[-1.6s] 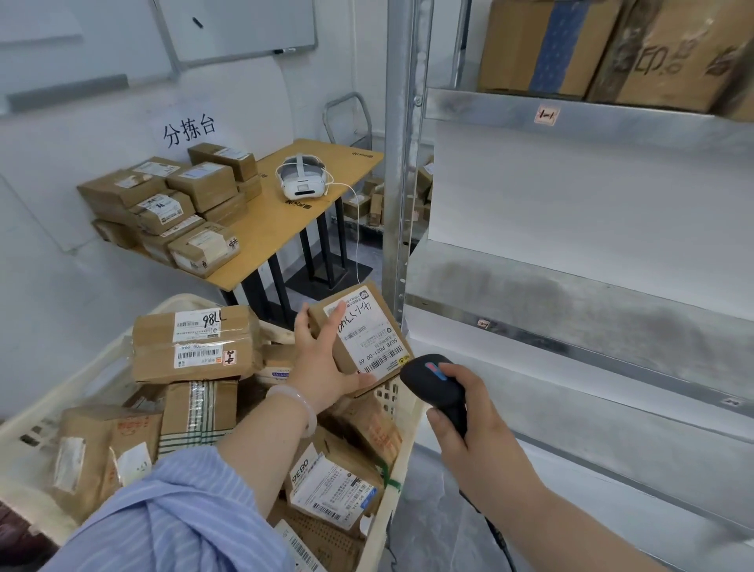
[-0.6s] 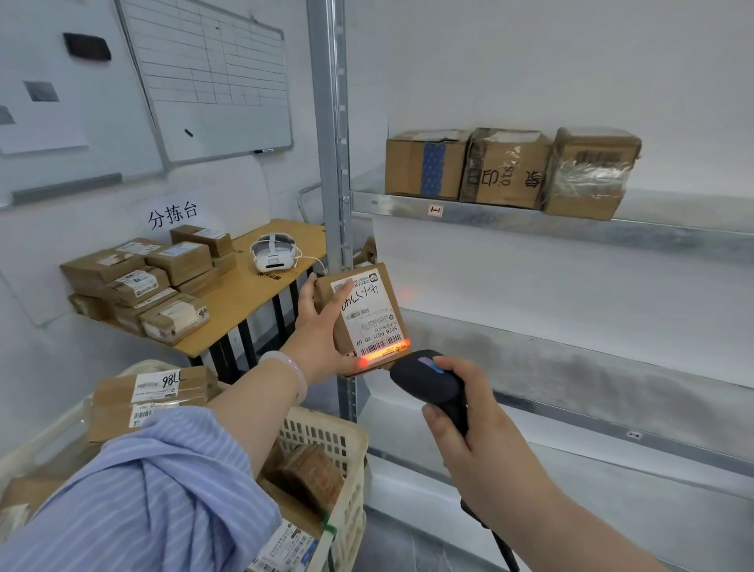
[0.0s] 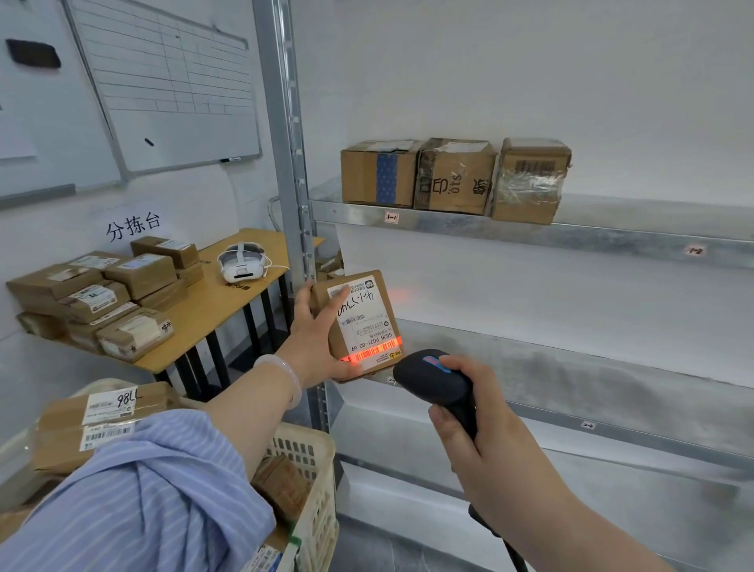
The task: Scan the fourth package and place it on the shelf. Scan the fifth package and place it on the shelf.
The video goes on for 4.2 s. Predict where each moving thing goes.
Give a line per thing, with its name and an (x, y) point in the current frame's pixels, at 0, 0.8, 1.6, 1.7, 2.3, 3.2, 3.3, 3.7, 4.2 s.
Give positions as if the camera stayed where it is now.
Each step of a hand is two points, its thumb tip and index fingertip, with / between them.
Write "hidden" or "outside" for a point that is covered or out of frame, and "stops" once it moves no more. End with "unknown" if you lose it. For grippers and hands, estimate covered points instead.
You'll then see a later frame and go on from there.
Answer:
black barcode scanner: (441, 386) (702, 310) outside outside outside (725, 224) (714, 235) (546, 342) (325, 453)
small cardboard box with handwritten white label: (358, 324) (543, 271) (647, 227) (661, 227) (621, 201) (601, 183) (604, 183) (600, 188) (600, 188)
left hand: (361, 368)/(345, 284) (540, 315)/(520, 220) (651, 253)/(630, 153) (664, 255)/(646, 153) (628, 178)/(618, 148) (596, 224)/(611, 160) (597, 226)/(608, 161) (484, 345)/(474, 298) (274, 493)/(251, 445)
right hand: (434, 413)/(436, 371) (667, 334)/(721, 289) outside outside (736, 190)/outside (697, 241)/(750, 199) (687, 254)/(734, 213) (536, 360)/(549, 327) (324, 476)/(317, 436)

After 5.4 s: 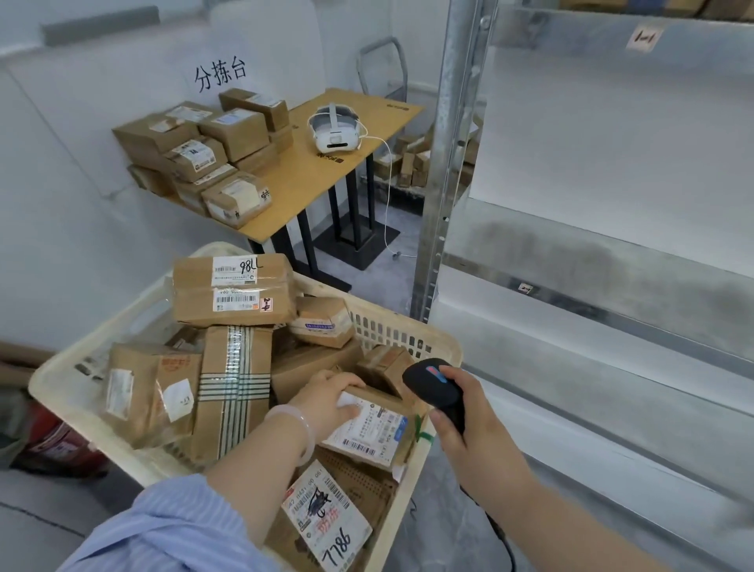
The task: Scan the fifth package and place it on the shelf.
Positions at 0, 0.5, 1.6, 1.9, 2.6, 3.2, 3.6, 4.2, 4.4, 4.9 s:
black barcode scanner: (438, 390) (449, 344) (706, 279) outside outside outside outside hidden hidden outside
small cardboard box with blue-and-white label and 0836 sticker: (370, 427) (384, 360) (573, 278) (619, 205) (715, 178) (747, 190) outside hidden outside outside
left hand: (357, 405)/(367, 384) (358, 347)/(357, 320) (536, 323)/(539, 230) (567, 257)/(572, 154) (644, 228)/(664, 115) (668, 241)/(694, 126) outside unknown
right hand: (430, 408)/(436, 374) (438, 362)/(451, 327) (668, 293)/(749, 251) outside outside outside outside unknown

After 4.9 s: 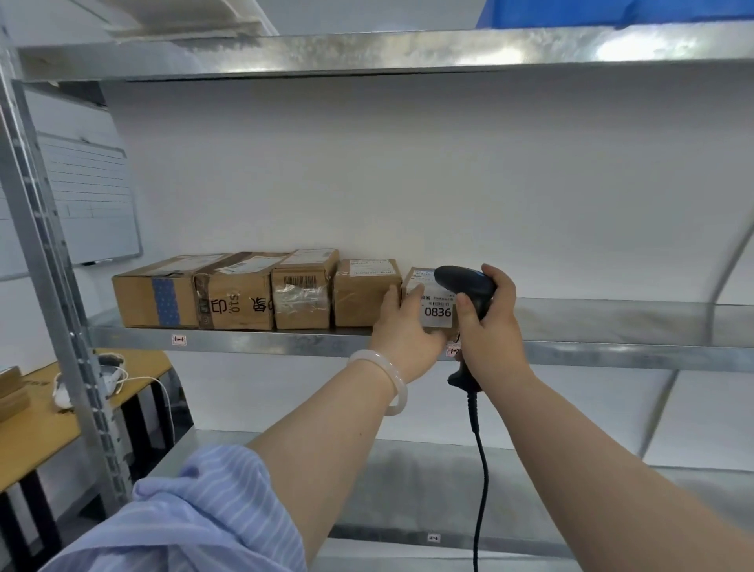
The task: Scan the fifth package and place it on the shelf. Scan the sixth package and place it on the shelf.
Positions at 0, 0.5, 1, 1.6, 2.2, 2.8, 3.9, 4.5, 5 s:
black barcode scanner: (470, 292) (486, 308) (444, 384) (505, 351) (472, 369) (202, 547) outside outside outside
left hand: (442, 328)/(426, 286) (435, 342)/(442, 285) (403, 370)/(411, 313) (440, 333)/(458, 283) (424, 346)/(431, 294) (146, 566)/(133, 508) outside outside outside
right hand: (461, 294)/(481, 265) (480, 315)/(498, 286) (434, 400)/(449, 363) (494, 362)/(515, 332) (462, 387)/(477, 353) outside/(198, 530) outside outside outside

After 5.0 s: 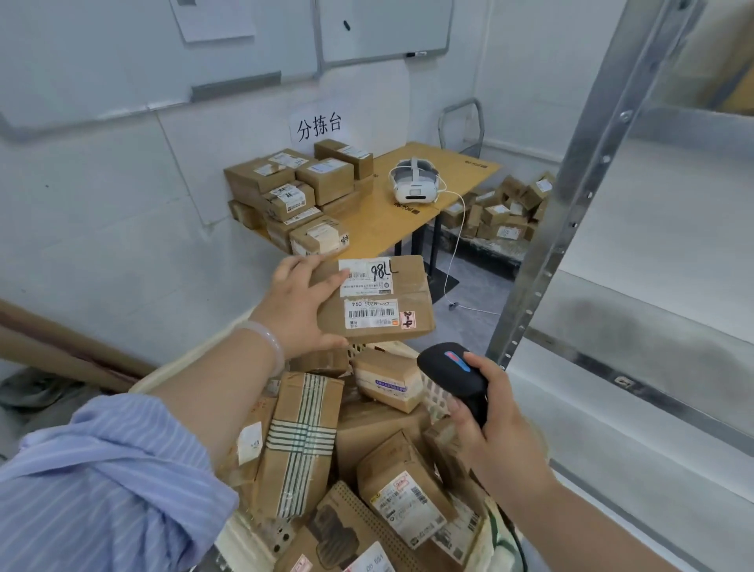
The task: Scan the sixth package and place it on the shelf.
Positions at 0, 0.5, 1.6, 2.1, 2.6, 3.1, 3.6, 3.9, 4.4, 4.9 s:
black barcode scanner: (457, 376) outside hidden outside outside (740, 359) (742, 414) (722, 497) (584, 554) (490, 475)
taped cardboard box with two labels marked 7786: (375, 298) (739, 317) outside outside (629, 325) (603, 297) (595, 303) stops
left hand: (350, 339)/(345, 265) (646, 362)/(644, 252) outside outside (647, 343)/(580, 305) (623, 311)/(567, 282) (629, 354)/(578, 308) (564, 449)/(512, 394) (435, 529)/(377, 475) (407, 496)/(396, 439)
right hand: (448, 399)/(459, 359) outside unknown

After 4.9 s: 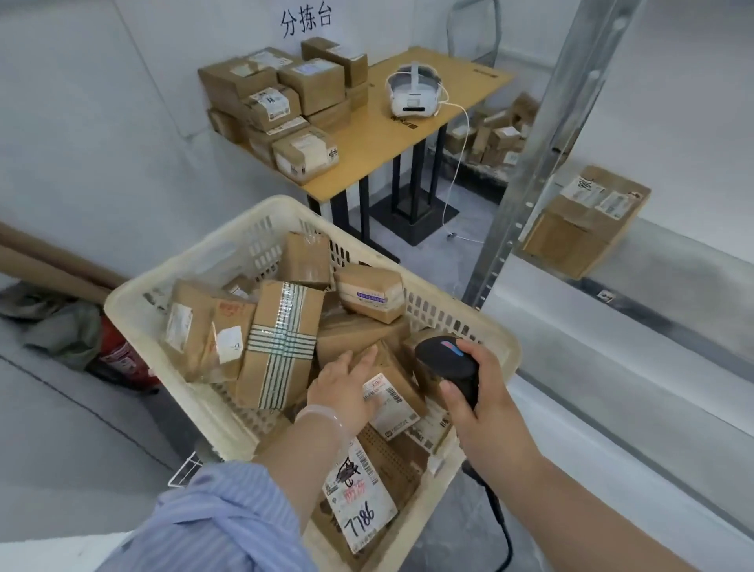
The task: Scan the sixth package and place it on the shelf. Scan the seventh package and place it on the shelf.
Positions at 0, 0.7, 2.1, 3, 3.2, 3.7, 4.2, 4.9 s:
black barcode scanner: (451, 366) (468, 373) (552, 325) outside outside outside outside (722, 290)
small cardboard box with red-stamped white label: (386, 394) (397, 393) (439, 265) (591, 261) (629, 267) (665, 268) (646, 255) (635, 264)
left hand: (380, 392)/(373, 344) (374, 385)/(411, 355) (427, 312)/(406, 223) (579, 305)/(567, 211) (634, 304)/(598, 216) (708, 289)/(627, 239) (690, 273)/(621, 239) (594, 281)/(556, 246)
right hand: (442, 380)/(453, 347) (456, 388)/(469, 355) (522, 343)/(565, 297) outside outside outside outside (693, 308)/(740, 267)

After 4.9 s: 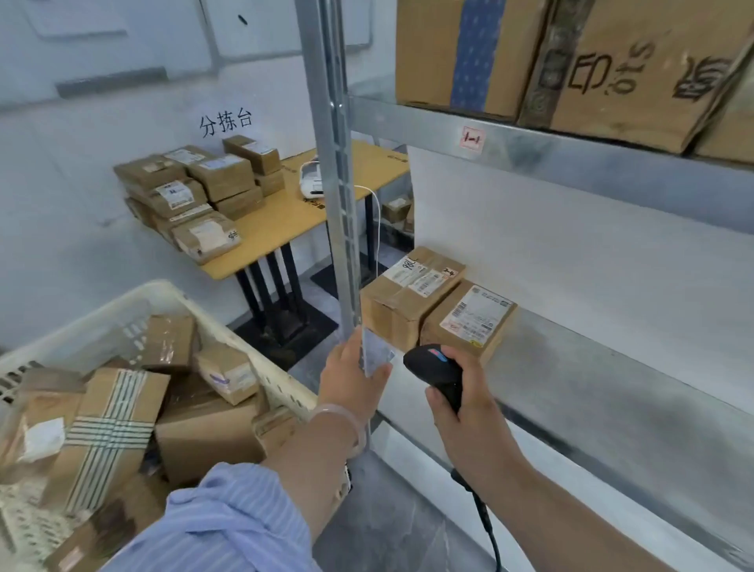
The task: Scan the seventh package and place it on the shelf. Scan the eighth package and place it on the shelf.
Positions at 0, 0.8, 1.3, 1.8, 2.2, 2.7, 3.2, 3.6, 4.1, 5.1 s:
black barcode scanner: (437, 373) (135, 409) (116, 400) (108, 393) (112, 397) (112, 390) (121, 389) (138, 391) (194, 391) outside
tall cardboard box with white label and small corner sticker: (41, 427) (41, 427) (35, 411) (35, 375) (52, 365) (67, 354) (115, 347) (123, 345) (213, 339) (523, 472)
left hand: (385, 359)/(358, 325) (101, 424)/(73, 406) (51, 416)/(11, 392) (54, 405)/(19, 367) (40, 382)/(13, 373) (76, 379)/(28, 354) (104, 389)/(64, 342) (108, 389)/(71, 340) (197, 395)/(161, 332) (507, 567)/(486, 449)
right hand: (429, 388)/(435, 352) (138, 426)/(121, 390) (113, 417)/(112, 382) (109, 412)/(99, 375) (106, 413)/(110, 376) (116, 407)/(100, 371) (124, 406)/(110, 368) (133, 410)/(135, 368) (194, 406)/(183, 370) outside

